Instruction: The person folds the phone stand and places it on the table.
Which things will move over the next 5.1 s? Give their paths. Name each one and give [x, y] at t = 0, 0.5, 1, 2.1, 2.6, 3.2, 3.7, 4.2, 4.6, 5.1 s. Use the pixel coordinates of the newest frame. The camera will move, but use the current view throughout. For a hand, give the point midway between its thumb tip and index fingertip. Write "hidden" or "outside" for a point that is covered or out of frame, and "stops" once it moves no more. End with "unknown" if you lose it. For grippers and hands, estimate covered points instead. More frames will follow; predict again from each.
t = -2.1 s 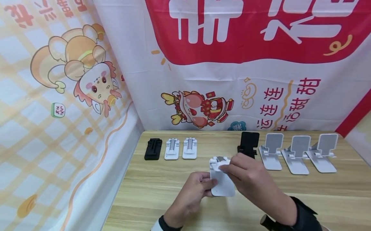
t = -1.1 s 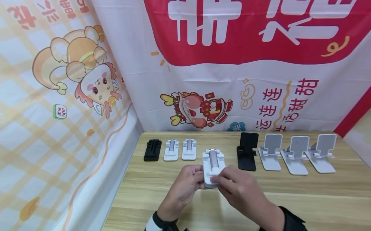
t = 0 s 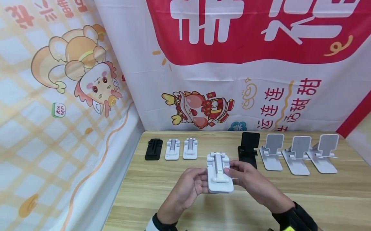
white folding phone stand: [219, 173] [221, 174] [222, 175] [212, 151] [211, 147] [209, 148] [207, 153] stops
black folding phone stand: [249, 149] [249, 149] [249, 149] [249, 149] [249, 149] [249, 149] [245, 154] [246, 155] [241, 163] [236, 181]
left hand: [207, 169] [211, 172] [212, 168] [210, 158] [210, 154] [210, 156] [212, 169] [207, 168] [215, 167] [226, 179]
right hand: [221, 164] [220, 166] [220, 167] [226, 167] [233, 169] [237, 157] [244, 134] [246, 135] [242, 139] [233, 153]

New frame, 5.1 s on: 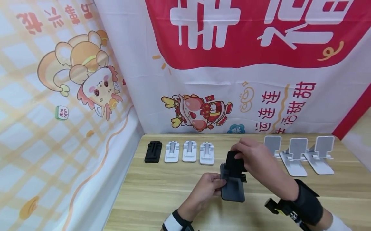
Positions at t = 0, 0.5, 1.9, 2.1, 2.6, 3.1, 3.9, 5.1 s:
black folding phone stand: [233, 177] [230, 175] [227, 172] [223, 172] [220, 171] [211, 163] [214, 166] [215, 168]
left hand: [225, 180] [221, 179] [218, 176] [215, 175] [213, 171] [203, 163] stops
right hand: [231, 153] [223, 152] [222, 152] [221, 151] [221, 156] [209, 175] [217, 154] [217, 158]

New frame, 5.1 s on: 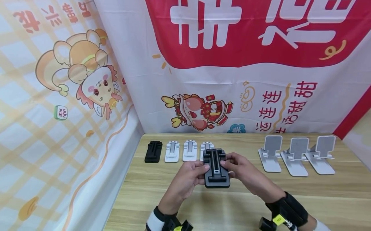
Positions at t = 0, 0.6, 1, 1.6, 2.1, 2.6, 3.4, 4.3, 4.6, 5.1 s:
black folding phone stand: [216, 168] [213, 168] [212, 168] [169, 168] [146, 177] [144, 179] [136, 182] stops
white folding phone stand: [271, 153] [271, 153] [271, 153] [271, 153] [269, 155] [270, 155] [266, 155] [221, 172] [219, 170] [218, 168]
left hand: [207, 163] [209, 167] [207, 170] [166, 174] [143, 185] [140, 189] [147, 165] [215, 176] [212, 174] [211, 171]
right hand: [218, 159] [215, 163] [212, 164] [250, 143] [265, 139] [266, 138] [262, 137] [220, 155] [216, 150] [214, 154]

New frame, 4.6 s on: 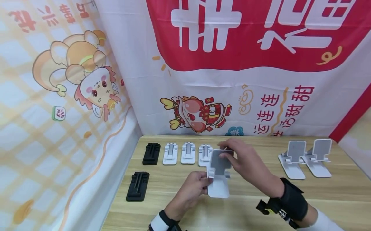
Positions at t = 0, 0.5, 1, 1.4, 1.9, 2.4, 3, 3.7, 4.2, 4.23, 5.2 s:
white folding phone stand: [219, 173] [219, 171] [220, 172] [220, 174] [218, 174] [214, 175] [203, 166] [209, 171] stops
left hand: [211, 177] [210, 174] [211, 174] [212, 176] [210, 175] [205, 171] [197, 163] [199, 167] [200, 167] [201, 167] [205, 172]
right hand: [216, 153] [214, 157] [214, 158] [214, 158] [216, 154] [212, 168] [201, 180] [211, 162] [211, 163] [211, 163] [210, 168]

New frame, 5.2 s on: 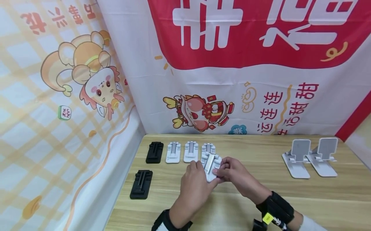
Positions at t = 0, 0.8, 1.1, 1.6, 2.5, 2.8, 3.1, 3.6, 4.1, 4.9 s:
white folding phone stand: [211, 167] [182, 171] [167, 175] [165, 178] [167, 177] [163, 183] stops
white folding phone stand: [297, 158] [297, 158] [297, 158] [294, 162] [294, 162] [272, 160] [247, 169] [227, 183] [221, 178] [223, 178]
left hand: [207, 170] [179, 177] [165, 181] [163, 184] [167, 174] [196, 169] [216, 174] [219, 178] stops
right hand: [212, 167] [237, 155] [263, 147] [289, 141] [292, 144] [271, 141] [248, 144] [227, 159] [218, 157] [215, 161]

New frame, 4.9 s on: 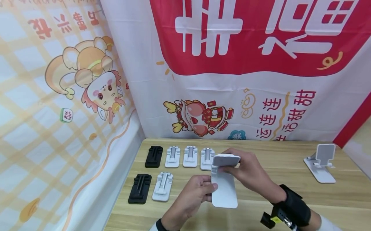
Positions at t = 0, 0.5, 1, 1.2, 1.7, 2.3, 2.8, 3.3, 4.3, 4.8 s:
white folding phone stand: [224, 180] [221, 180] [217, 181] [216, 182] [210, 176] [209, 177] [211, 178] [212, 178] [208, 176] [191, 181]
left hand: [216, 182] [214, 182] [210, 181] [209, 180] [203, 173] [201, 172] [199, 170] [205, 173] [205, 176] [188, 184]
right hand: [215, 165] [217, 158] [217, 164] [217, 166] [206, 188] [211, 165] [212, 167] [213, 168] [208, 174] [244, 156]

